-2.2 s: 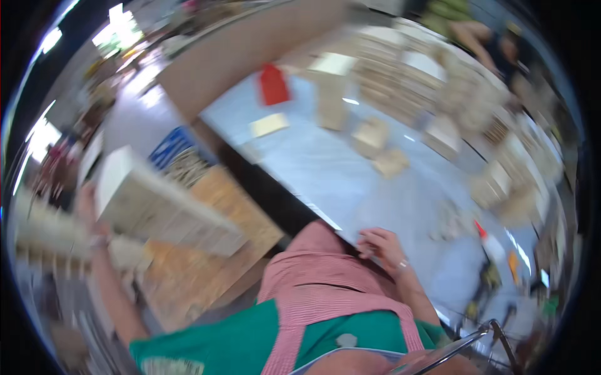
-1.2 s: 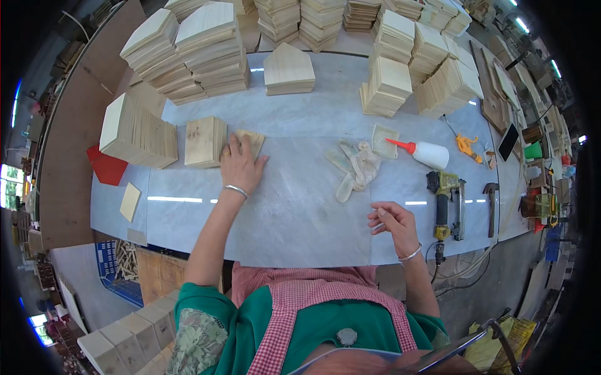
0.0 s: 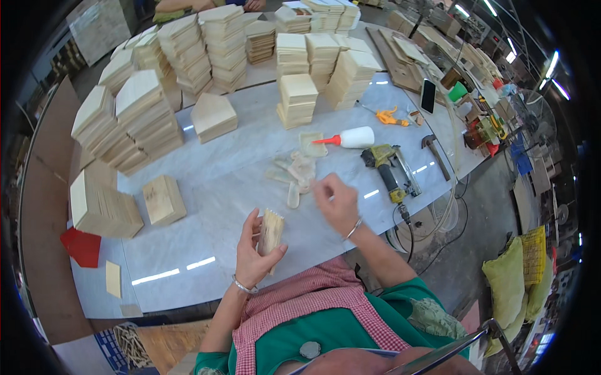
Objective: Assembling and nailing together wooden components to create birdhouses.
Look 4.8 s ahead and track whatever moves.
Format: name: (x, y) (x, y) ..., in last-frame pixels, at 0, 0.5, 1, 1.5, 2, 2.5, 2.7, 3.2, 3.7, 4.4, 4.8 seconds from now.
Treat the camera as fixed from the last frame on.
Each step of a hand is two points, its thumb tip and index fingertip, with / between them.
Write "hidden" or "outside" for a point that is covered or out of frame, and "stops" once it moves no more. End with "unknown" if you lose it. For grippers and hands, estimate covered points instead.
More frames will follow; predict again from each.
grooved wooden panel: (270, 238) (250, 231) (240, 223) (237, 216) (243, 210) stops
square pale wooden panel: (298, 85) (301, 86) (308, 84) (308, 99) (271, 185) (248, 165) (229, 181) (226, 186) stops
left hand: (286, 248)/(256, 211) (252, 224)/(237, 208) (234, 225)/(227, 223) (230, 223)/(224, 220) (236, 216)/(231, 210) (235, 216)/(230, 209) (236, 214)/(231, 208) (237, 215)/(231, 210) (233, 211)/(223, 196) (232, 210)/(225, 198) (232, 211)/(226, 200)
right hand: (312, 185)/(319, 188) (319, 94)/(325, 96) (328, 90)/(326, 92) (329, 108)/(328, 113) (288, 186)/(291, 178) (272, 159)/(271, 160) (252, 173)/(250, 177) (246, 180)/(246, 183) (246, 179)/(248, 183) (257, 199)/(257, 191) (260, 197)/(259, 192)

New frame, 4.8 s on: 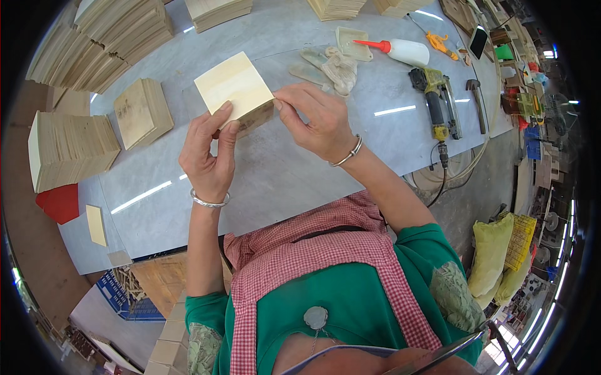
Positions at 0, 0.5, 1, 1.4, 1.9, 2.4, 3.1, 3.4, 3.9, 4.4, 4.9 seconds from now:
right hand: (281, 103)/(281, 97) (290, 97)/(289, 84) (274, 103)/(261, 93) (276, 101)/(277, 87) (284, 98)/(283, 92) (281, 107)/(281, 97) (283, 104)/(284, 99) (284, 105)/(284, 92) (272, 104)/(262, 96) (297, 103)/(292, 78) (428, 111)/(445, 94)

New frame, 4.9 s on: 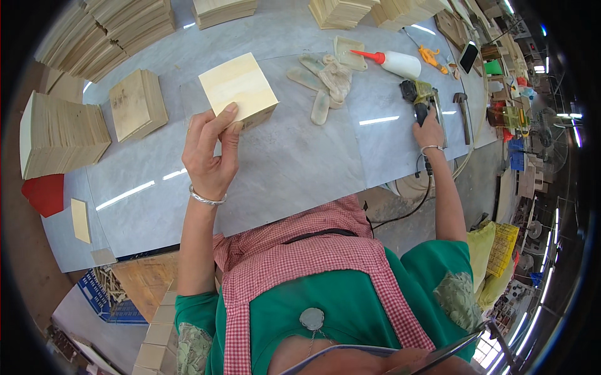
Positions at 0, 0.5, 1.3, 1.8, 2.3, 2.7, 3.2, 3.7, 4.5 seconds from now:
grooved wooden panel: (256, 119) (257, 118) (257, 119) (258, 120) (254, 123) (252, 124) (241, 127) (250, 125) (264, 121)
yellow pneumatic nail gun: (424, 107) (410, 101) (331, 92) (326, 94) (289, 104) (290, 106) (273, 114) (262, 119) (429, 120)
left hand: (236, 123)/(233, 108) (240, 121)/(236, 106) (242, 120)/(238, 105) (241, 120)/(238, 104) (245, 122)/(240, 104) (244, 123)/(239, 105) (232, 123)/(229, 110) (229, 128)/(228, 114) (219, 120)/(221, 114)
right hand: (415, 122)/(433, 106) (420, 129)/(421, 122) (358, 143)/(355, 132) (356, 151)/(361, 146) (334, 162)/(342, 155) (334, 166)/(342, 157) (324, 174)/(327, 156) (316, 178)/(326, 161) (422, 135)/(429, 123)

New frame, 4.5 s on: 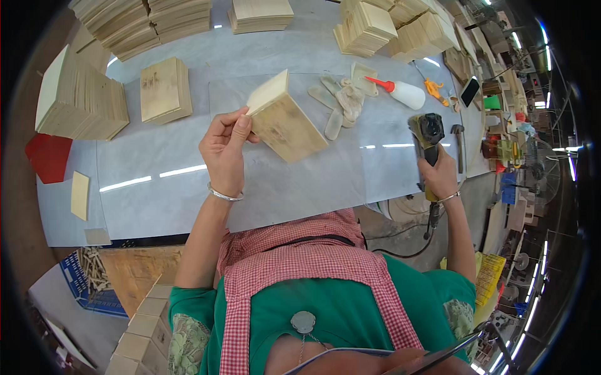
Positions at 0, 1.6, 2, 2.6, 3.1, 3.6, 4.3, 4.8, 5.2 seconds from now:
grooved wooden panel: (287, 128) (240, 160) (266, 178) (283, 143) (288, 142) (288, 143) (277, 144) (266, 147) (264, 150)
square pale wooden panel: (268, 91) (257, 128) (269, 131) (275, 119) (276, 117) (276, 119) (275, 120) (273, 121) (271, 122)
white glue bottle with red nozzle: (405, 93) (419, 87) (427, 101) (369, 77) (349, 73) (364, 78) (401, 100) (412, 91) (404, 91)
left hand: (247, 120)/(249, 115) (241, 156)/(236, 140) (247, 170)/(253, 157) (262, 145)/(262, 138) (265, 145)/(264, 136) (263, 145)/(264, 138) (263, 145)/(262, 140) (256, 146)/(259, 141) (256, 149)/(257, 143)
right hand: (421, 159)/(428, 149) (429, 107)/(430, 94) (456, 116)/(439, 105) (393, 93)/(380, 68) (379, 84)/(373, 58) (389, 88)/(386, 61) (421, 105)/(416, 79) (426, 87)/(412, 88) (397, 57)/(409, 51)

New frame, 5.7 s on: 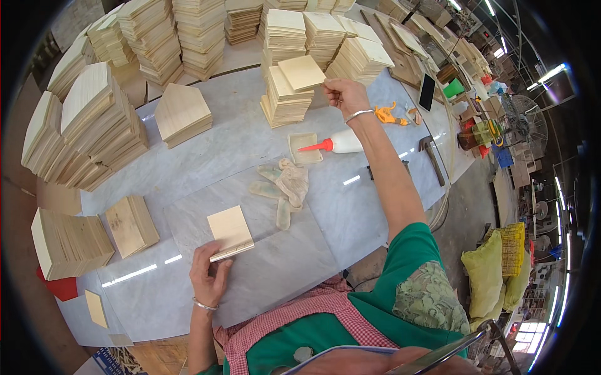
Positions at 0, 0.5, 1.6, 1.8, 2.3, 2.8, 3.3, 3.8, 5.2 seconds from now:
grooved wooden panel: (232, 252) (238, 255) (238, 235) (242, 244) stops
square pale wooden panel: (301, 72) (197, 227) (228, 214) (226, 218) stops
left hand: (222, 258)/(218, 248) (203, 247)/(201, 228) (232, 247)/(217, 237) (235, 251)/(205, 229) (232, 242)/(222, 230) stops
right hand: (324, 82)/(323, 87) (253, 234)/(257, 232) (243, 200)/(241, 205) (239, 204)/(237, 207) (253, 206)/(245, 198) (261, 224)/(250, 218) (266, 220)/(259, 215) (261, 227)/(266, 226) (264, 227)/(263, 224)

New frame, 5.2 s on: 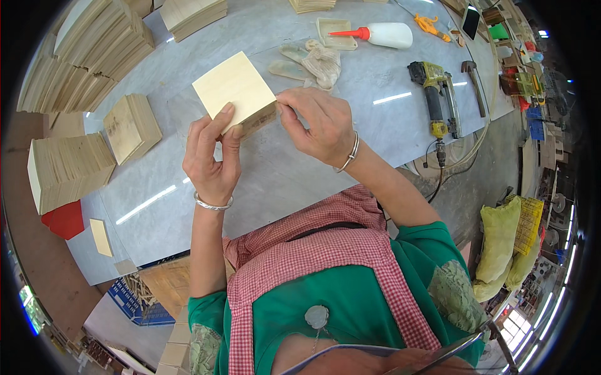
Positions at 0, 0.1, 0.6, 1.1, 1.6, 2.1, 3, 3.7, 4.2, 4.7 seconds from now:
grooved wooden panel: (257, 119) (257, 119) (256, 119) (258, 120) (259, 119) (261, 116) (261, 116) (254, 120) (251, 121) (242, 124)
yellow pneumatic nail gun: (435, 95) (435, 95) (435, 95) (435, 95) (433, 87) (435, 87) (338, 90) (298, 96) (300, 98) (270, 110)
right hand: (285, 105)/(283, 98) (284, 106)/(284, 99) (277, 105)/(269, 87) (278, 104)/(267, 94) (427, 117)/(446, 95) (436, 113)/(437, 109) (351, 136)/(361, 132) (323, 161)/(346, 157) (331, 162)/(348, 155) (304, 177)/(323, 166)

